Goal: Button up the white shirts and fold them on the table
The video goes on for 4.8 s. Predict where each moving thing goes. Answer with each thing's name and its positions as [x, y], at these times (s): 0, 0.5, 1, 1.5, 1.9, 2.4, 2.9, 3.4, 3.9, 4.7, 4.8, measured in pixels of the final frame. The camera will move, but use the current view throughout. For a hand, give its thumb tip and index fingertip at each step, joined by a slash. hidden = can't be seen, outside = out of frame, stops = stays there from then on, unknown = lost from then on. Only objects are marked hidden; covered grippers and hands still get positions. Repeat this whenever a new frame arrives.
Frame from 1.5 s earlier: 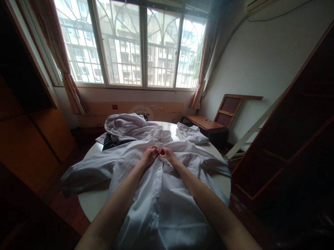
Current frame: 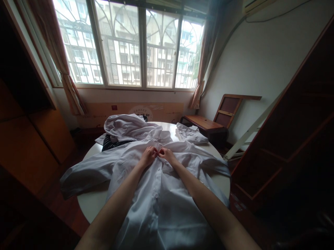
left hand: [156, 153]/[157, 153] [157, 152]/[156, 155] [158, 153]/[157, 155] [156, 153]/[156, 154] [156, 152]/[156, 154] [156, 152]/[157, 153] [155, 158]/[156, 157] [135, 182]/[133, 178] [136, 170]/[137, 171] [139, 152]/[141, 152] [140, 149]/[141, 150]
right hand: [158, 155]/[159, 155] [159, 152]/[160, 153] [159, 151]/[160, 152] [158, 153]/[159, 153] [158, 153]/[159, 154] [159, 152]/[158, 148] [160, 155]/[160, 153] [183, 182]/[182, 176] [184, 172]/[185, 173] [181, 156]/[180, 154] [182, 153]/[179, 152]

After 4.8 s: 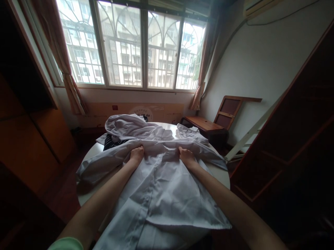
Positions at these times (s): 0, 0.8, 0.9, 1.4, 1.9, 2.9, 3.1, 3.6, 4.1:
left hand: [140, 150]/[142, 150] [154, 152]/[150, 146] [154, 151]/[150, 146] [153, 149]/[150, 149] [162, 164]/[163, 157] [161, 151]/[161, 152] stops
right hand: [182, 153]/[180, 153] [179, 212]/[171, 208] [182, 204]/[174, 204] [197, 225]/[190, 222] [170, 167]/[170, 159] [163, 149]/[163, 150] [162, 151]/[163, 151] stops

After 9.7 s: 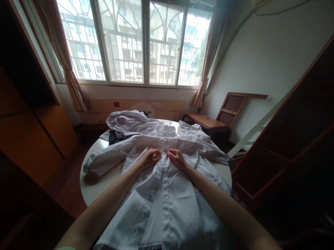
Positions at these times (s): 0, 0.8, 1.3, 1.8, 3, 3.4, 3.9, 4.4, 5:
white button-up shirt: [164, 173] [164, 174] [164, 174] [164, 173] [166, 171] [164, 162] stops
left hand: [160, 157]/[161, 157] [164, 165]/[157, 164] [160, 171]/[162, 169] [160, 171]/[160, 170] [164, 162]/[164, 162] [161, 149]/[162, 150] [162, 151]/[162, 152] stops
right hand: [168, 153]/[168, 158] [163, 158]/[169, 163] [168, 170]/[166, 163] [165, 169]/[166, 162] [165, 162]/[168, 163] [164, 151]/[165, 151] stops

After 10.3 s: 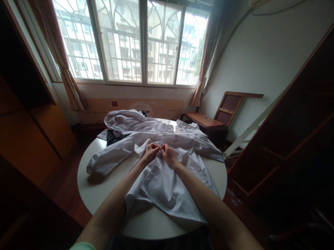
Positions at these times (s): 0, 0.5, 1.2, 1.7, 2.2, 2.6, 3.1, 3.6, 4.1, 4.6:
left hand: [161, 148]/[159, 149] [161, 149]/[159, 149] [161, 149]/[160, 147] [160, 149]/[160, 147] [160, 149]/[160, 147] [158, 145]/[158, 145] [139, 141]/[140, 140] [144, 155]/[143, 154] [149, 160]/[150, 152] [150, 158]/[150, 153]
right hand: [161, 149]/[161, 149] [162, 150]/[162, 149] [162, 148]/[163, 149] [162, 149]/[163, 150] [162, 149]/[163, 150] [162, 148]/[163, 150] [165, 148]/[165, 150] [181, 152]/[182, 154] [169, 155]/[168, 156] [161, 176]/[166, 180]

